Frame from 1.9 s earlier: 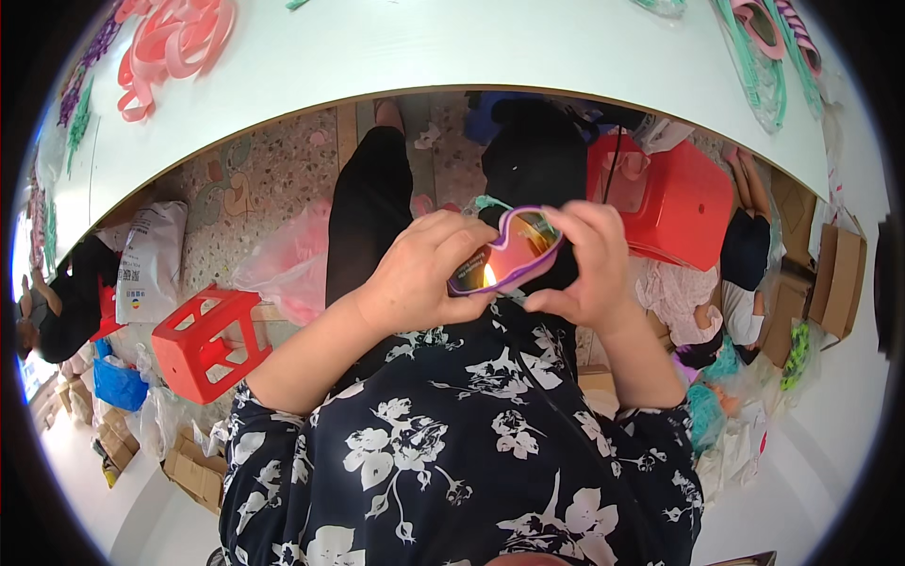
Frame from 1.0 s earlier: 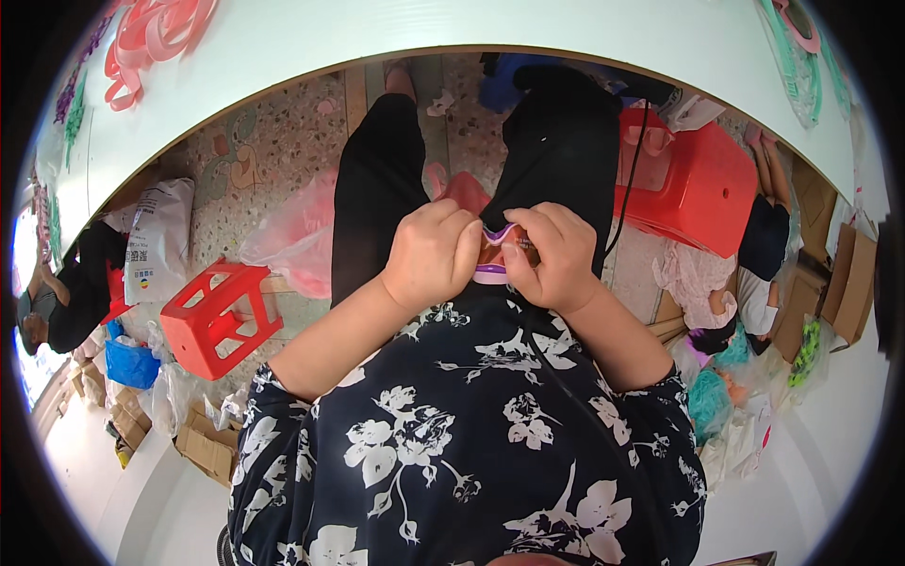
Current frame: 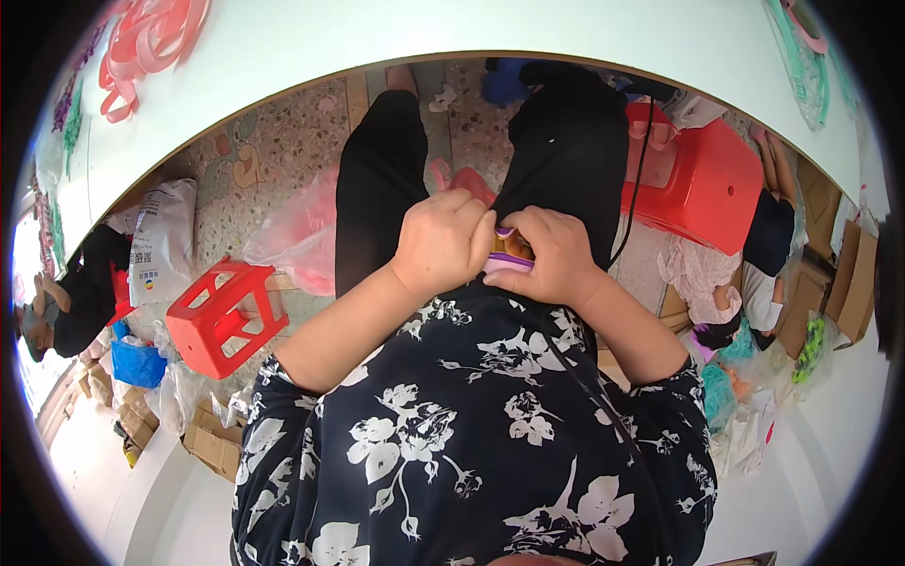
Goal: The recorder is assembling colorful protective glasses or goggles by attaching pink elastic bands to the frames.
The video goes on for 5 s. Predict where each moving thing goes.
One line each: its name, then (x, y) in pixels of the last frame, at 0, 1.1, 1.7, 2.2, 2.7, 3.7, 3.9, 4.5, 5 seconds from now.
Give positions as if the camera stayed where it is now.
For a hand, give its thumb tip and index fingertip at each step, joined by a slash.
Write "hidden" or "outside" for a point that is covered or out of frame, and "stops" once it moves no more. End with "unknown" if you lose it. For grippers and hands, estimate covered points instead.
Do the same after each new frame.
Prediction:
purple-framed goggles with green strap: (506, 249) (509, 242) (344, 186) (348, 218) (345, 273) (331, 198) (337, 214) (314, 134) (339, 103)
loose mint green strap: outside outside outside outside (178, 108) (289, 17) stops
left hand: (489, 218)/(477, 226) (488, 207)/(479, 210) (274, 177)/(300, 160) (282, 202)/(300, 190) (282, 248)/(297, 227) (287, 189)/(293, 180) (297, 195)/(314, 185) (278, 122)/(302, 124) (314, 99)/(346, 89)
right hand: (489, 266)/(513, 236) (509, 233)/(530, 208) (336, 6)/outside (287, 8)/outside unknown

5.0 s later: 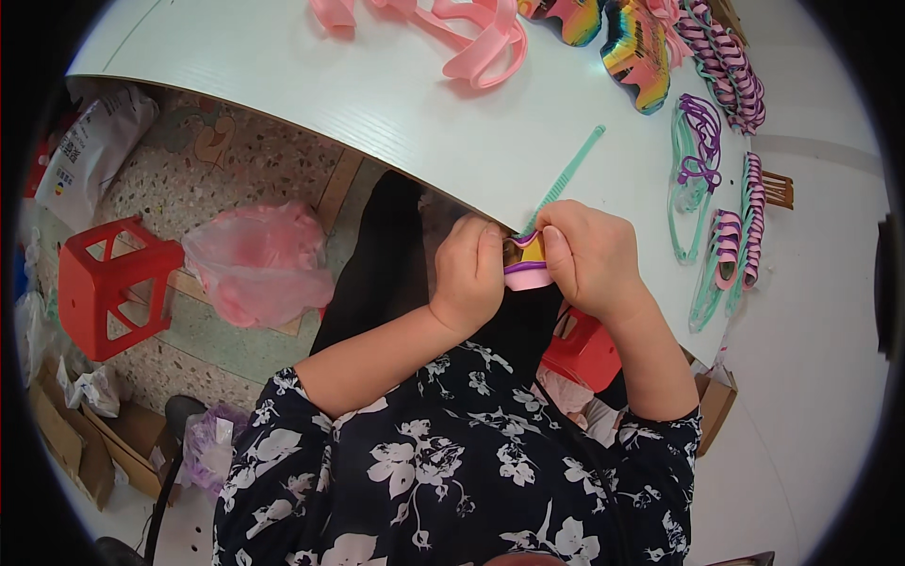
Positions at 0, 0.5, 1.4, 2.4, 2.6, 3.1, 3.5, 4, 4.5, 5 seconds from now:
purple-framed goggles with green strap: (523, 259) (517, 261) (557, 344) (583, 336) (593, 336) (617, 335) (673, 321) (703, 260) (724, 282) (724, 282)
left hand: (491, 228)/(503, 233) (496, 226)/(517, 240) (549, 363)/(574, 313) (588, 366)/(611, 318) (598, 363)/(625, 318) (606, 337)/(621, 295) (599, 334)/(620, 291) (537, 322)/(539, 298) (546, 267)/(559, 249) (522, 164)/(542, 127)
right hand: (545, 231)/(547, 226) (539, 211)/(550, 216) (588, 351)/(600, 319) (630, 329)/(614, 312) (614, 326)/(605, 307) (628, 354)/(650, 347) (697, 343)/(707, 341) (718, 280)/(718, 278) (708, 244)/(718, 235) (628, 87)/(647, 70)

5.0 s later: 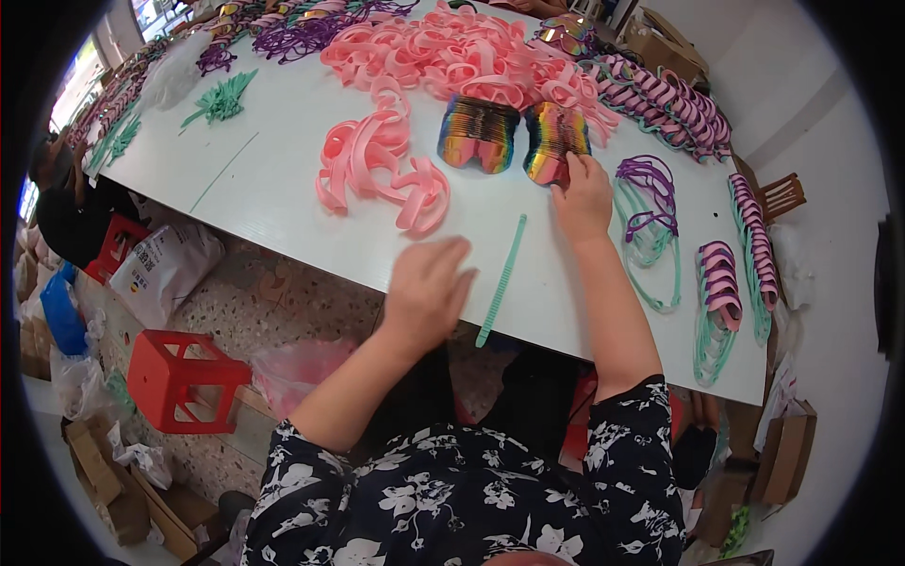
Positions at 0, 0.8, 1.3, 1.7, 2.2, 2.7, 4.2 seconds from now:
rainbow mirrored lens: (556, 164) (574, 284) (560, 450) (541, 443) (535, 406) (532, 406) (528, 415)
pink silicone goggle gasket: (423, 198) (502, 185) (529, 408) (525, 407) (525, 390) (520, 394) (515, 405)
left hand: (460, 272)/(458, 244) (469, 214)/(479, 199) (501, 401)/(512, 415) (528, 378)/(533, 389) (522, 368)/(524, 373) (520, 368)/(520, 372) (524, 440)/(541, 392)
right hand: (558, 182)/(565, 160) (574, 311)/(596, 283) (572, 450)/(554, 427) (550, 454)/(548, 425) (541, 423)/(558, 400) (540, 421)/(558, 400) (531, 431)/(547, 410)

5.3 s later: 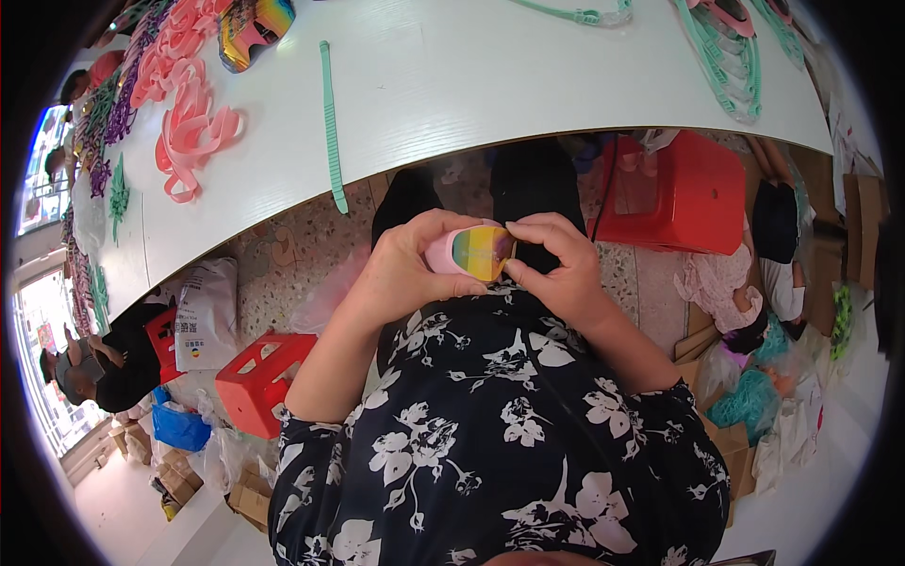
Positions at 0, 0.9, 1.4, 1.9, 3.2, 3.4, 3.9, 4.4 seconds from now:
rainbow mirrored lens: (482, 252) (479, 249) (478, 251) (479, 253) (479, 261) (467, 256) (467, 250) (469, 234)
left hand: (483, 292)/(480, 229) (485, 293)/(483, 214) (487, 293)/(484, 222) (488, 294)/(483, 226) (470, 294)/(474, 224) (464, 288)/(466, 221) (461, 284)/(459, 210) (453, 248)/(434, 193)
right hand: (511, 263)/(513, 228) (507, 262)/(510, 226) (508, 262)/(512, 230) (507, 261)/(514, 229) (515, 247)/(503, 238) (507, 270)/(498, 230) (497, 299)/(502, 235) (495, 283)/(504, 219)

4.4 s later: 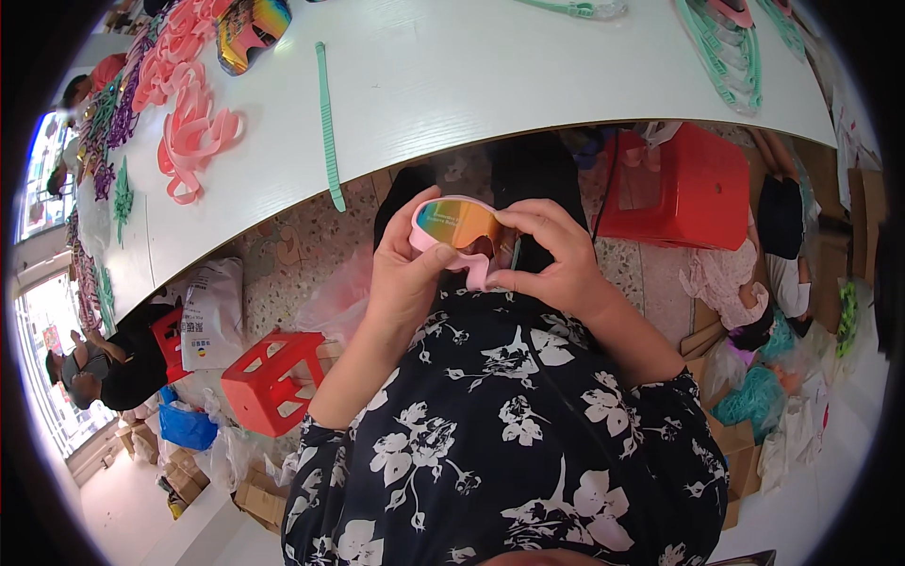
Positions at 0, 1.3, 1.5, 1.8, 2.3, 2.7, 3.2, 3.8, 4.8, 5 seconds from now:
rainbow mirrored lens: (467, 231) (462, 235) (463, 251) (475, 257) (488, 261) (485, 260) (475, 253) (478, 251) (480, 227) (476, 220)
pink silicone goggle gasket: (455, 242) (451, 246) (460, 256) (474, 262) (482, 261) (482, 263) (475, 256) (480, 257) (480, 230) (477, 226)
left hand: (451, 246)/(432, 191) (459, 253)/(438, 212) (450, 271)/(438, 216) (476, 279)/(463, 230) (473, 279)/(458, 231) (466, 275)/(450, 232) (452, 266)/(436, 233) (451, 261)/(439, 237) (471, 254)/(435, 222) (462, 241)/(432, 217)
right hand: (494, 280)/(501, 216) (491, 292)/(495, 234) (496, 293)/(492, 235) (501, 300)/(488, 238) (534, 213)/(493, 226) (536, 220)/(499, 227) (533, 236)/(510, 232) (534, 236)/(514, 228) (530, 225)/(507, 200) (529, 243)/(513, 200)

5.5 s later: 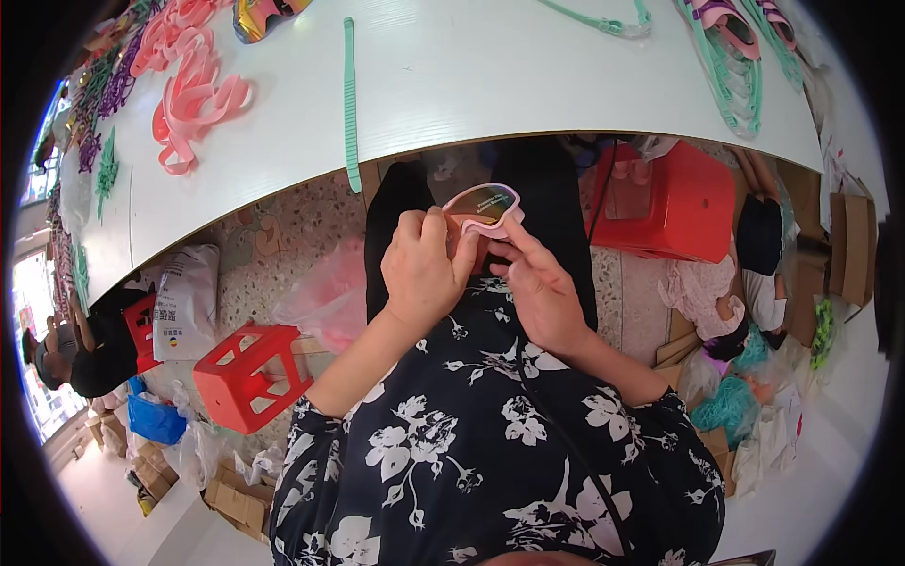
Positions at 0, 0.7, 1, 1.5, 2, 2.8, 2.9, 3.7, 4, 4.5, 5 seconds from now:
rainbow mirrored lens: (478, 209) (500, 235) (505, 235) (506, 237) (500, 230) (493, 257) (493, 257) (495, 253) (501, 222) (459, 218) (449, 218)
pink silicone goggle gasket: (478, 218) (504, 242) (509, 241) (510, 243) (498, 234) (490, 257) (491, 257) (493, 258) (489, 232) (449, 225) (442, 227)
left hand: (469, 234)/(444, 213) (508, 265)/(467, 221) (515, 272)/(469, 220) (514, 274)/(470, 222) (496, 258)/(464, 215) (487, 270)/(475, 241) (488, 271)/(474, 241) (487, 243)/(482, 226) (418, 198)/(430, 191) (473, 229)/(476, 213) (465, 232)/(469, 217)
right hand: (517, 262)/(504, 220) (514, 247)/(505, 223) (501, 253)/(502, 227) (497, 256)/(499, 230) (499, 236)/(483, 229) (488, 265)/(495, 237) (490, 267)/(495, 238) (493, 273)/(500, 233) (504, 251)/(517, 214) (475, 258)/(489, 212) outside

